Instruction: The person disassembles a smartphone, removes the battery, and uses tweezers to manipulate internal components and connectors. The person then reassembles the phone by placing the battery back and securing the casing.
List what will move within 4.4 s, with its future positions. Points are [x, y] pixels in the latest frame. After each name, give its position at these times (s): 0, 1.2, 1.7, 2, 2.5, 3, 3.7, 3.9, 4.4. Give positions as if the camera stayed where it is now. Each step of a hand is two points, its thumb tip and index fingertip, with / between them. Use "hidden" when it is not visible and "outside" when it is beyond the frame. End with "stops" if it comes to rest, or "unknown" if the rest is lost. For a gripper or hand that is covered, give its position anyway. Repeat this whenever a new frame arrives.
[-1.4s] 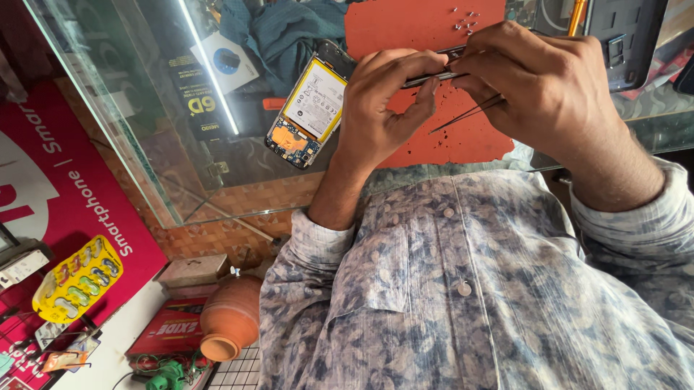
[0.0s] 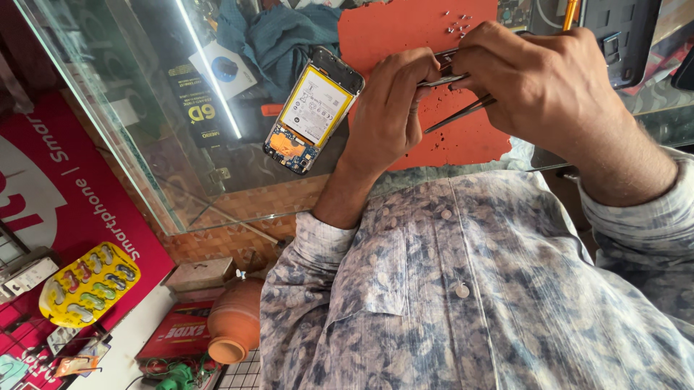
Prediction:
left hand: [425, 82]/[430, 66] [423, 82]/[427, 68] [417, 86]/[425, 65] [418, 84]/[423, 68] [418, 82]/[423, 69] [423, 82]/[421, 66] [421, 88]/[419, 70] stops
right hand: [483, 77]/[467, 66] [469, 83]/[475, 67] [490, 84]/[454, 60] [477, 80]/[457, 65] [472, 76]/[454, 68] [466, 80]/[468, 60] [477, 82]/[459, 70] [489, 89]/[455, 69] [468, 82]/[459, 66]

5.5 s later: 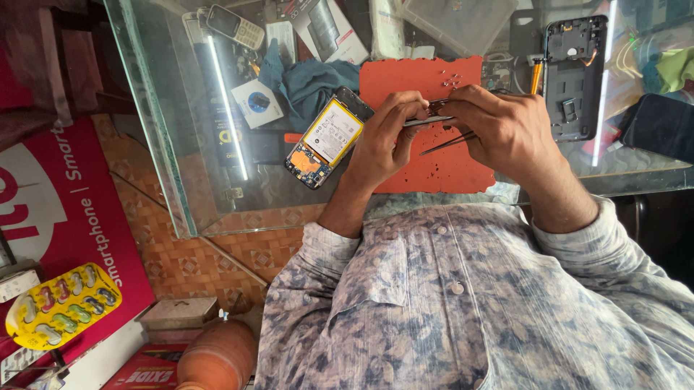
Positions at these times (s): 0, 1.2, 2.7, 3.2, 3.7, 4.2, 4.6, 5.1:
opened smartphone with black battery: [436, 113] [438, 109] [453, 103] [457, 105] stops
metal tweezers: [457, 141] [461, 134] [453, 171] [464, 174] [471, 158] [466, 156] stops
left hand: [418, 125]/[423, 108] [426, 118]/[426, 104] [420, 155]/[422, 144] [430, 151]/[426, 146] [426, 151]/[426, 144] [428, 150]/[428, 143] [431, 143]/[425, 144] [432, 144]/[421, 147]
right hand: [463, 125]/[448, 113] [458, 115]/[447, 103] [454, 155]/[441, 136] [461, 163]/[455, 144] [457, 142]/[464, 134] [451, 143]/[463, 137] [451, 148]/[462, 138] [447, 153]/[462, 139]

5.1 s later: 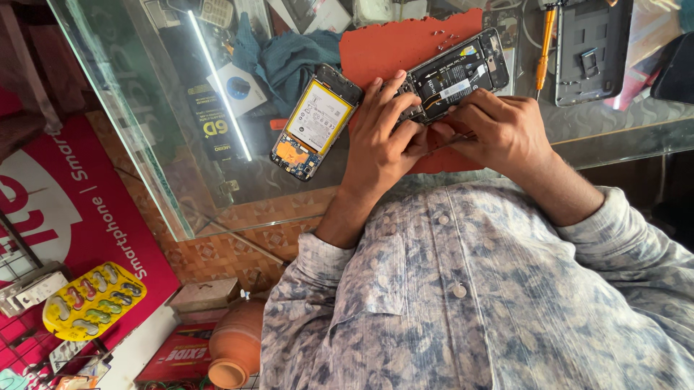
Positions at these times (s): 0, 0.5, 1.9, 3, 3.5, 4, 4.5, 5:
metal tweezers: [460, 140] [461, 141] [492, 155] [458, 160] [492, 149] [471, 166] [461, 137] [461, 139]
left hand: [422, 127]/[409, 132] [422, 129]/[411, 133] [419, 143]/[403, 94] [422, 136]/[427, 123] [428, 142]/[430, 114] [425, 136]/[400, 82] [422, 125]/[401, 74] [423, 120]/[402, 76]
right hand: [439, 135]/[455, 118] [438, 135]/[456, 123] [479, 130]/[486, 121] [454, 146]/[441, 121] [484, 117]/[485, 110] [459, 155]/[453, 137] [444, 127]/[458, 106] [443, 131]/[456, 112]

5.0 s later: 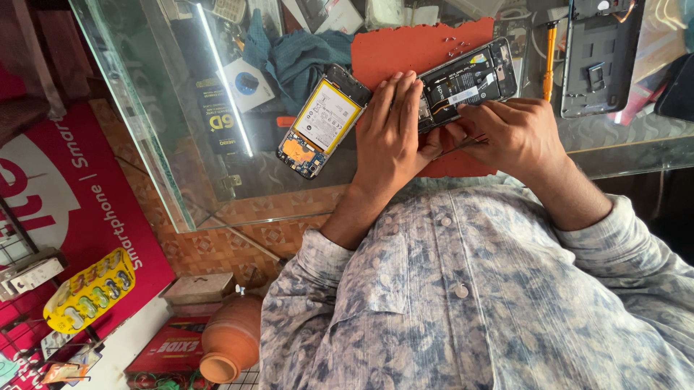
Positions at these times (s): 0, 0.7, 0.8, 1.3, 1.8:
left hand: [432, 122]/[414, 78] [424, 131]/[413, 80] [425, 130]/[413, 79] [433, 138]/[406, 80] [427, 131]/[395, 77]

